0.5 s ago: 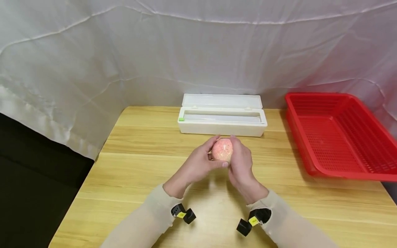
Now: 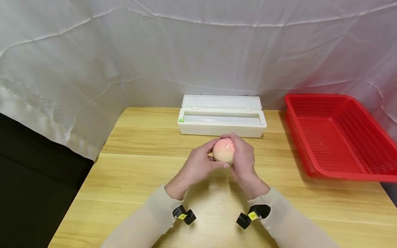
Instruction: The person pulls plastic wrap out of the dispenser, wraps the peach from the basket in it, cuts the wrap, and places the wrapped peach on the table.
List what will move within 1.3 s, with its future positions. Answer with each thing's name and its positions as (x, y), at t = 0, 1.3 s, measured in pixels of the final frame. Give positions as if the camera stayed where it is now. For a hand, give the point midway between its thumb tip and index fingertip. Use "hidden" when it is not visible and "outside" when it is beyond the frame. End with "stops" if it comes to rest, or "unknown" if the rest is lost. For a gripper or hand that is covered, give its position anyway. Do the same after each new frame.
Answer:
right hand: (228, 134) (222, 152)

